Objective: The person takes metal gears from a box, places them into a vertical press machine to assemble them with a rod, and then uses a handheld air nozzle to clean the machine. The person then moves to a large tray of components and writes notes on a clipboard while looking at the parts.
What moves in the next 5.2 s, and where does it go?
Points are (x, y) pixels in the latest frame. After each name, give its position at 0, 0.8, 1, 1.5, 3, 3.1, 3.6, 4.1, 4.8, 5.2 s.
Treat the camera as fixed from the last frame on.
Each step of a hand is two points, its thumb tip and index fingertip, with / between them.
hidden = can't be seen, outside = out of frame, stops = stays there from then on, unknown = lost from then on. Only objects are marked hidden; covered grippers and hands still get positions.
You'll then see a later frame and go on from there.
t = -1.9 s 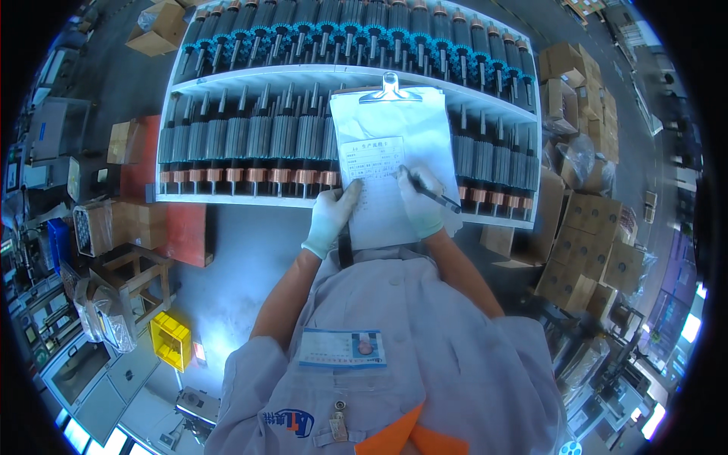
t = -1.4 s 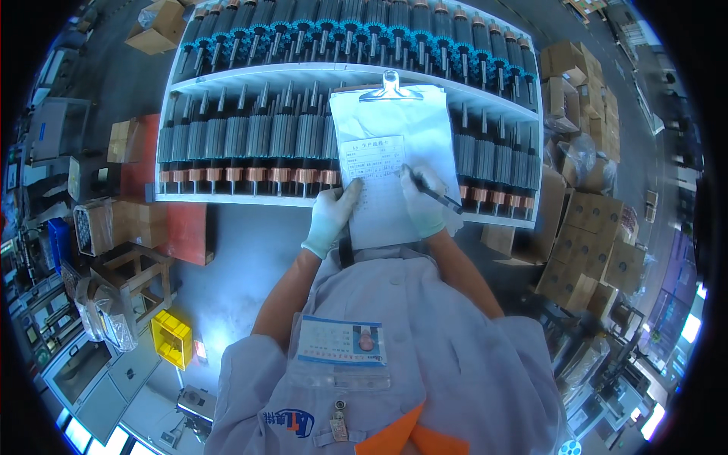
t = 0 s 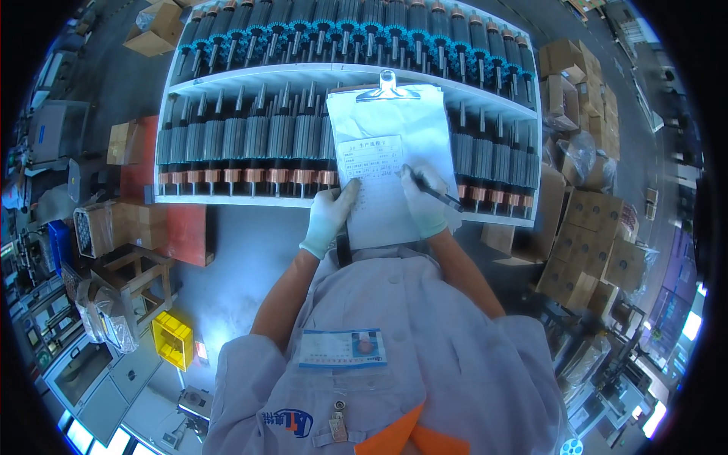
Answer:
black pen: (435, 192) (436, 192) (434, 191) (435, 191) hidden hidden (433, 202) (468, 191) (480, 222) (480, 221)
small white paper form: (371, 162) (371, 161) (371, 161) (372, 162) (384, 179) (390, 186) (384, 210) (316, 12) outside outside
left hand: (356, 184)/(353, 199) (355, 184)/(353, 198) (358, 183)/(356, 198) (357, 183)/(354, 201) (346, 187)/(356, 192) (348, 190)/(357, 194) (342, 209)/(319, 188) (291, 41)/(292, 45) (300, 11)/(300, 16) (318, 17)/(318, 19)
right hand: (405, 171)/(407, 180) (405, 170)/(409, 181) (406, 170)/(410, 180) (407, 169)/(409, 179) (394, 236)/(390, 206) (398, 230)/(396, 200) (404, 194)/(409, 179) (434, 165)/(441, 155) (453, 196)/(457, 189) (455, 196)/(459, 188)

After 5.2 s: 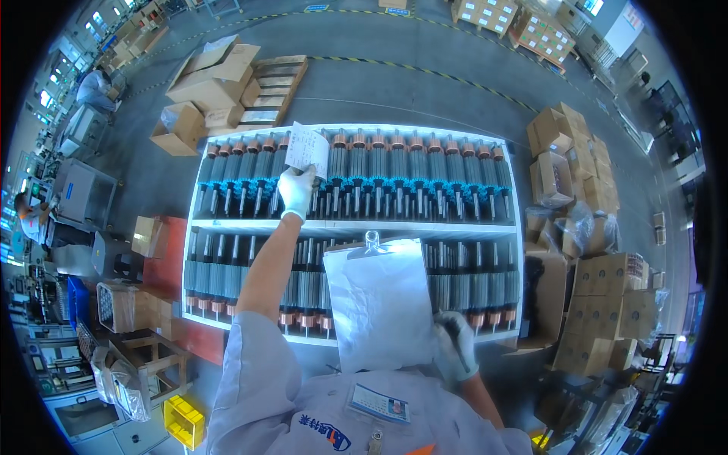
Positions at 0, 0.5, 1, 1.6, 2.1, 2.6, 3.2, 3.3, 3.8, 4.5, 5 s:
black pen: (458, 346) (467, 345) (460, 323) (451, 297) (461, 322) (466, 282) (435, 293) (434, 292) (423, 285) (419, 288) (416, 288)
small white paper form: (307, 150) (336, 150) stops
left hand: (312, 167)/(312, 168) (308, 180)/(295, 169) (323, 321)/(323, 291) (332, 322)/(327, 281) (329, 309)/(332, 267) (336, 330)/(349, 284) (329, 244)/(326, 243) (328, 243)/(325, 243) (332, 246)/(326, 246) stops
right hand: (435, 327)/(439, 321) (456, 321)/(455, 311) (421, 299)/(415, 281) (448, 278)/(439, 266) (441, 302)/(444, 285) (443, 263)/(431, 248) (405, 280)/(401, 278) (402, 280)/(398, 278) (389, 282)/(394, 285) stops

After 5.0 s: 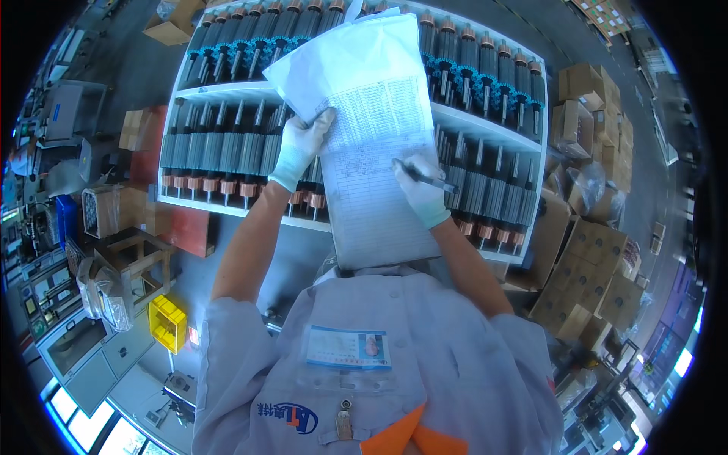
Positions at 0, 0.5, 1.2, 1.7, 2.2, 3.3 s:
clipboard with paper sheets: (382, 182) (382, 182) (384, 183) (387, 184) (383, 186) (395, 199)
black pen: (425, 177) (427, 179) (428, 179) (486, 202) (425, 116) (396, 128)
left hand: (334, 111)/(327, 118) (333, 110)/(327, 118) (335, 113)/(327, 120) (348, 140)/(349, 131) (322, 227)/(341, 217) (344, 241)/(356, 234)
right hand: (393, 166)/(397, 170) (395, 166)/(400, 172) (397, 166)/(403, 173) (450, 170)/(450, 168) (430, 136)/(432, 117) (426, 148)/(415, 130)

